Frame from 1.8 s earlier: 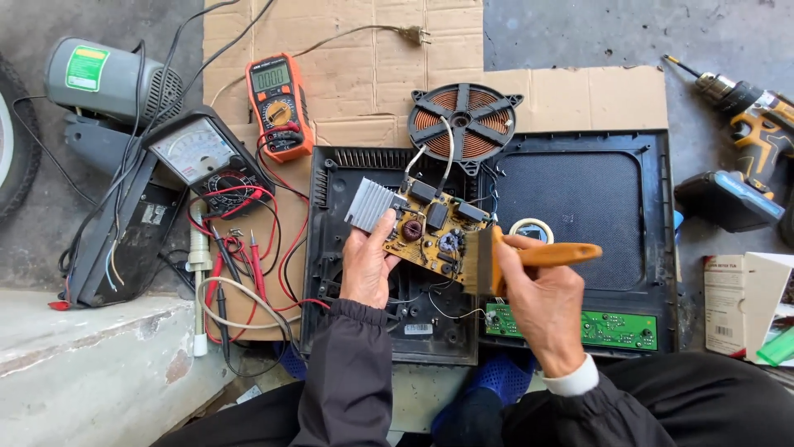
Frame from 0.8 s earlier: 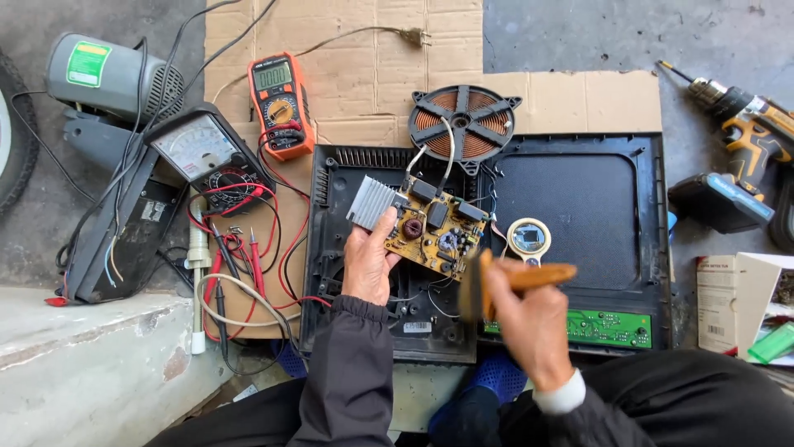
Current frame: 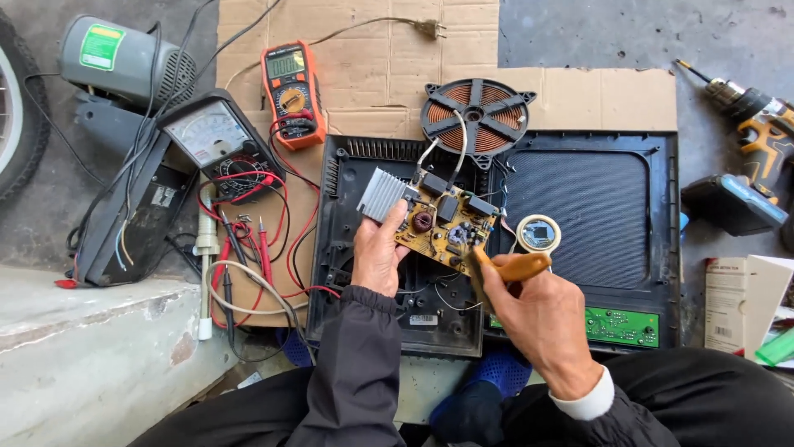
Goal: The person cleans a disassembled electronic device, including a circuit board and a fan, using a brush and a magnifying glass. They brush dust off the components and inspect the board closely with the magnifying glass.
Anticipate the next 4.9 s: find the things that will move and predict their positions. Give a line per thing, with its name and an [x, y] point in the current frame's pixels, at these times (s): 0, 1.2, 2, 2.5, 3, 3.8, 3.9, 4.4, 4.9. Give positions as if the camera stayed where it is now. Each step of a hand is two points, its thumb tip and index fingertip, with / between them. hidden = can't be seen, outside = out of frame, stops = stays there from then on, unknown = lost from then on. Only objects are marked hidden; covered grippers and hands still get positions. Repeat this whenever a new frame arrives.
paintbrush with orange handle: [504, 271] [465, 271] [440, 239] [474, 254] [503, 237] [451, 254] [462, 256] [493, 229] [467, 255]
left hand: [402, 204]/[398, 200] [400, 197]/[393, 199] [376, 197]/[389, 198] [370, 198]/[382, 198] [380, 214]/[390, 218] [395, 218]/[394, 211] [398, 218]/[393, 208] [383, 215]/[385, 211] [381, 213]/[393, 214]
right hand: [482, 269]/[489, 270] [449, 273]/[453, 264] [420, 229]/[417, 254] [453, 249]/[455, 236] [486, 224]/[485, 216] [429, 261]/[434, 268] [445, 256]/[448, 268] [475, 221]/[470, 222] [451, 249]/[449, 264]

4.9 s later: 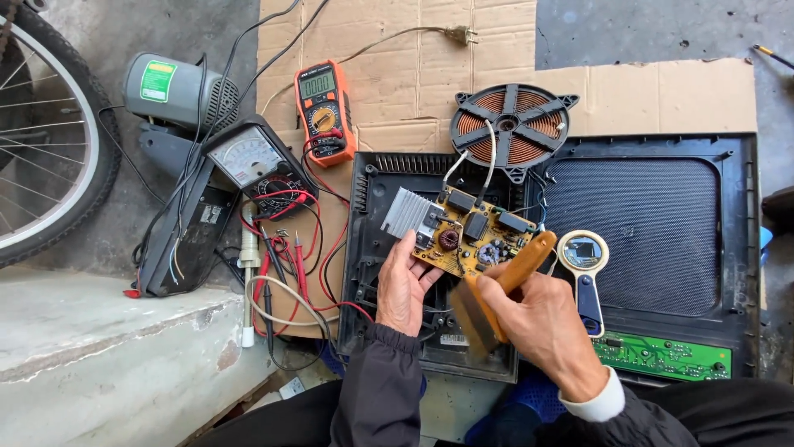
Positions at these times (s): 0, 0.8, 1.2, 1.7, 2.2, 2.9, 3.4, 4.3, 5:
yellow circuit board with heatsink: [460, 233] [458, 213] [460, 223] [460, 234] [459, 237] [459, 237] [459, 238] [458, 227] [457, 236]
paintbrush with orange handle: [499, 284] [481, 250] [464, 256] [545, 276] [559, 276] [539, 286] [535, 289] [454, 260] [501, 274]
right hand: [480, 279]/[479, 293] [462, 241]/[462, 229] [439, 250]/[440, 244] [510, 267]/[510, 276] [539, 276]/[542, 258] [520, 290]/[521, 283] [517, 295]/[529, 302] [435, 260]/[437, 262] [477, 275]/[470, 268]

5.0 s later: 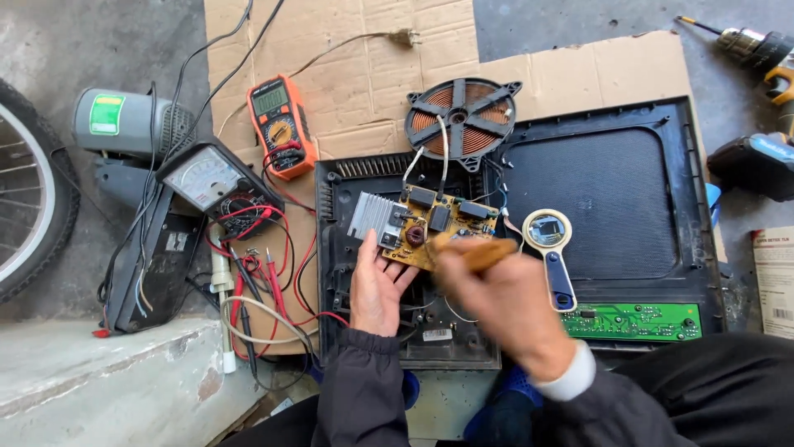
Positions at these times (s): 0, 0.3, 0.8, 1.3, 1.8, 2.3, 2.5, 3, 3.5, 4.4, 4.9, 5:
paintbrush with orange handle: [466, 258] [520, 241] [524, 231] [545, 214] [527, 243] [524, 240] [505, 245] [508, 244] [516, 268] [492, 293] [484, 284] [483, 281]
left hand: [370, 234]/[392, 225] [394, 237]/[390, 231] [398, 241]/[395, 233] [396, 239]/[395, 230] [394, 236]/[388, 228] [398, 239]/[392, 229] stops
right hand: [443, 262]/[436, 257] [512, 251]/[514, 249] [518, 241]/[515, 229] [511, 210]/[514, 201] [506, 237]/[506, 227] [492, 236]/[495, 223] [483, 256]/[484, 249] [498, 260]/[517, 268] [486, 271]/[490, 269] [463, 305]/[484, 314] [446, 287]/[448, 279] [457, 280]/[462, 277]

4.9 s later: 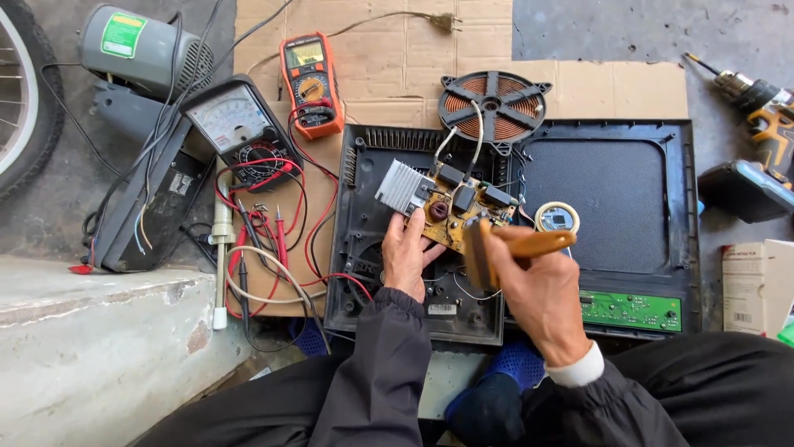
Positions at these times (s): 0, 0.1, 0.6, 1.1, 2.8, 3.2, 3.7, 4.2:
paintbrush with orange handle: [509, 248] [503, 248] [447, 264] outside [659, 244] stops
cream and blue magnifying glass: [557, 222] [557, 222] [557, 222] [557, 222] outside [602, 227] [498, 239] [481, 245]
left hand: [420, 209]/[413, 201] [421, 209]/[413, 202] [422, 209]/[419, 204] [426, 220]/[427, 212] [436, 220]/[437, 213] [439, 226]/[423, 214] stops
right hand: [477, 244]/[476, 239] [484, 241]/[485, 242] [423, 267]/[433, 272] outside outside [604, 241]/[595, 227] [502, 243]/[490, 233] [488, 254]/[481, 235]

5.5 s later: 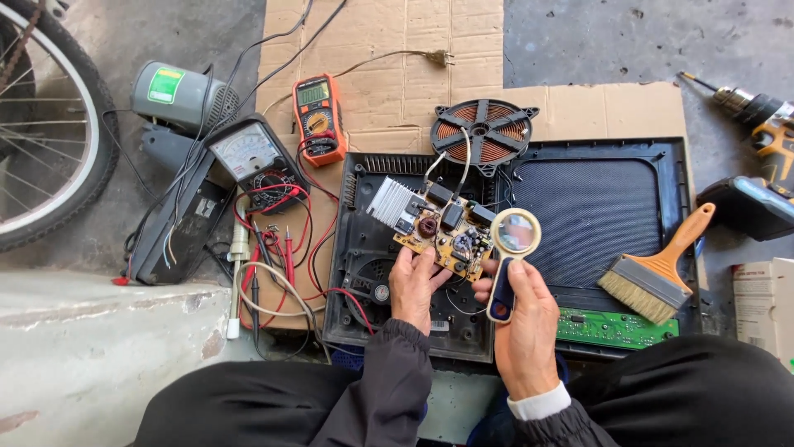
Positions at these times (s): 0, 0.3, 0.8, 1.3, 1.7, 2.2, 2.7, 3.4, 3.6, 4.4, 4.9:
cream and blue magnifying glass: [510, 257] [528, 244] [519, 240] [525, 242] [522, 244] [523, 245] [522, 247] [521, 247] [519, 251] [530, 258] [532, 262]
right hand: [516, 263]/[500, 251] [537, 249]/[520, 246] [529, 243]/[510, 246] [530, 244]/[514, 243] [528, 243]/[509, 237] [531, 245]/[512, 238] [527, 250]/[513, 242] [527, 248]/[511, 240] [527, 252]/[510, 242] [538, 261]/[521, 251] [540, 265]/[522, 252]

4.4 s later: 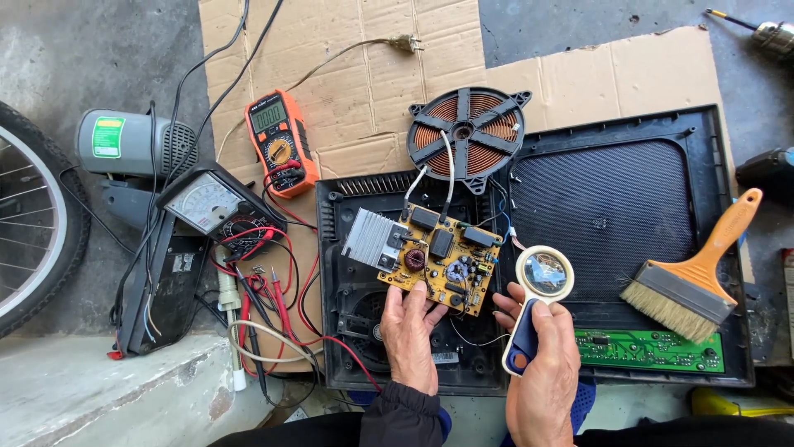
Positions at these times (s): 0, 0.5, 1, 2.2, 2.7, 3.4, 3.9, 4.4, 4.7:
cream and blue magnifying glass: [535, 300] [536, 307] [531, 312] [536, 318] [531, 319] [536, 319] stops
right hand: [544, 306]/[523, 289] [545, 314]/[524, 291] [538, 318]/[520, 300] [547, 327]/[528, 304] [539, 325]/[522, 306] [542, 326]/[526, 306] stops

